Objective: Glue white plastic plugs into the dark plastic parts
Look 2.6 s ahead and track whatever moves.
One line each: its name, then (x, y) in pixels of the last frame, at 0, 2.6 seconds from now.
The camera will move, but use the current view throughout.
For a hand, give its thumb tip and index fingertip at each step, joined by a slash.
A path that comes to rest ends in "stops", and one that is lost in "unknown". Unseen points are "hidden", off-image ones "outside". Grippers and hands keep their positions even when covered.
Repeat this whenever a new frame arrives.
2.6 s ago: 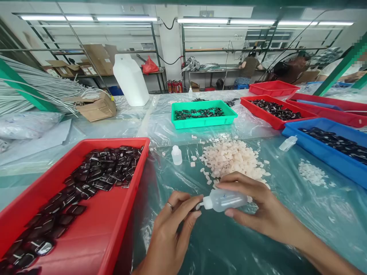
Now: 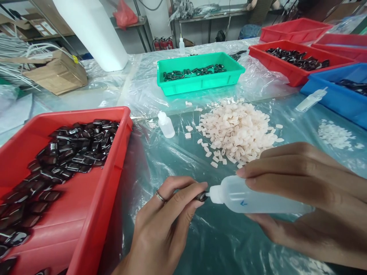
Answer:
translucent glue squeeze bottle: (258, 196) (246, 192)
dark glossy plastic part: (201, 196) (193, 198)
left hand: (192, 199)/(207, 189) (198, 199)/(193, 197)
right hand: (255, 203)/(248, 192) (243, 207)/(241, 181)

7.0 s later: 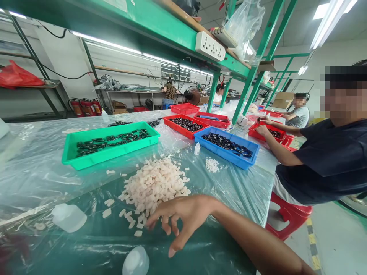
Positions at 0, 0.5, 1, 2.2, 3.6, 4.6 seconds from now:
translucent glue squeeze bottle: (136, 263) (136, 263) (138, 246) (141, 270) outside (144, 271)
right hand: (173, 266)/(141, 236) outside/(131, 258) (146, 260)/(133, 228) (155, 264)/(134, 271) outside/(136, 272) outside/(139, 256)

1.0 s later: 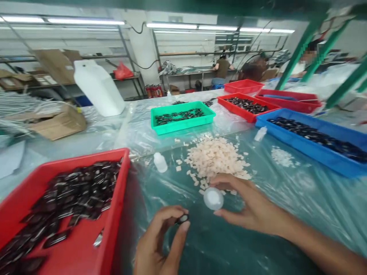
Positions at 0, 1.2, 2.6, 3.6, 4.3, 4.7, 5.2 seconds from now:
translucent glue squeeze bottle: (213, 199) (219, 216) (221, 223) (222, 218) (224, 218) (225, 218) (227, 210)
dark glossy plastic part: (181, 219) (180, 224) (182, 225) (185, 227) stops
left hand: (188, 220)/(184, 218) (184, 224)/(187, 221) (187, 226)/(191, 224) (189, 227)/(193, 223) (190, 229)/(193, 225) (190, 229)/(193, 225) (187, 229)/(185, 230)
right hand: (217, 211)/(208, 184) (228, 219)/(214, 214) (232, 230)/(214, 216) (228, 227)/(218, 205) (230, 224)/(218, 208) (230, 225)/(219, 210) (232, 219)/(227, 203)

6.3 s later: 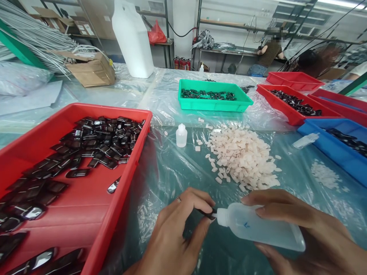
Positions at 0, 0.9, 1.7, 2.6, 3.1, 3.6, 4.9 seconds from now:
translucent glue squeeze bottle: (261, 225) (262, 226) (263, 227) (235, 186) (222, 196) stops
dark glossy plastic part: (208, 214) (207, 213) (208, 213) (216, 224) hidden hidden outside
left hand: (202, 214)/(212, 215) (206, 213)/(211, 215) (205, 214)/(212, 216) (212, 221)/(217, 224) unknown
right hand: (260, 233)/(258, 218) (261, 239)/(259, 219) (265, 241)/(261, 222) (240, 202)/(234, 178) (269, 194)/(263, 180) (276, 195)/(274, 192) (281, 239)/(265, 227)

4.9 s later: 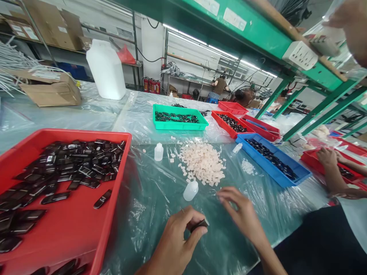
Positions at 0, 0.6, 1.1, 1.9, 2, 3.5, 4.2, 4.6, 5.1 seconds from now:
translucent glue squeeze bottle: (190, 191) (190, 191) (190, 191) (190, 191) (190, 191) (190, 191) (190, 192) (189, 195) (191, 177)
dark glossy plastic part: (103, 199) (103, 199) (103, 199) (103, 199) (103, 199) (103, 199) (103, 199) (139, 201) (184, 202)
small white plastic plug: (217, 196) (205, 217) (205, 222) (203, 226) (204, 226) hidden hidden hidden hidden
left hand: (200, 223)/(203, 228) (200, 219)/(204, 222) (199, 222)/(205, 229) (197, 223)/(203, 231) (198, 223)/(204, 231) (201, 227)/(196, 252) (181, 199)/(181, 214) (106, 197)/(106, 192) (185, 205)/(189, 200)
right hand: (219, 201)/(213, 199) (208, 217)/(206, 224) (206, 222)/(203, 226) (203, 225)/(200, 227) (204, 225)/(202, 227) (222, 174)/(221, 174) (191, 198)/(187, 187) (190, 201)/(187, 189) (193, 184)/(190, 172)

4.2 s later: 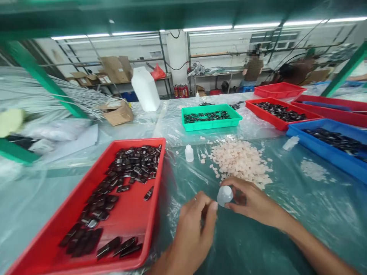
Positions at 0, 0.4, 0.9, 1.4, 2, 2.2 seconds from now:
translucent glue squeeze bottle: (224, 196) (224, 200) (225, 180) (226, 189) (232, 191) (234, 192)
dark glossy plastic part: (149, 194) (176, 200) (217, 208) (203, 194) (206, 196) (206, 197)
left hand: (212, 205)/(213, 221) (151, 193)/(151, 188) (218, 211)/(222, 206) (206, 198)/(210, 190) (206, 198)/(211, 192) (206, 200)/(211, 194)
right hand: (226, 204)/(220, 191) (225, 207)/(220, 193) (225, 188)/(222, 174) (231, 199)/(220, 182) (240, 200)/(229, 187) (240, 202)/(229, 188)

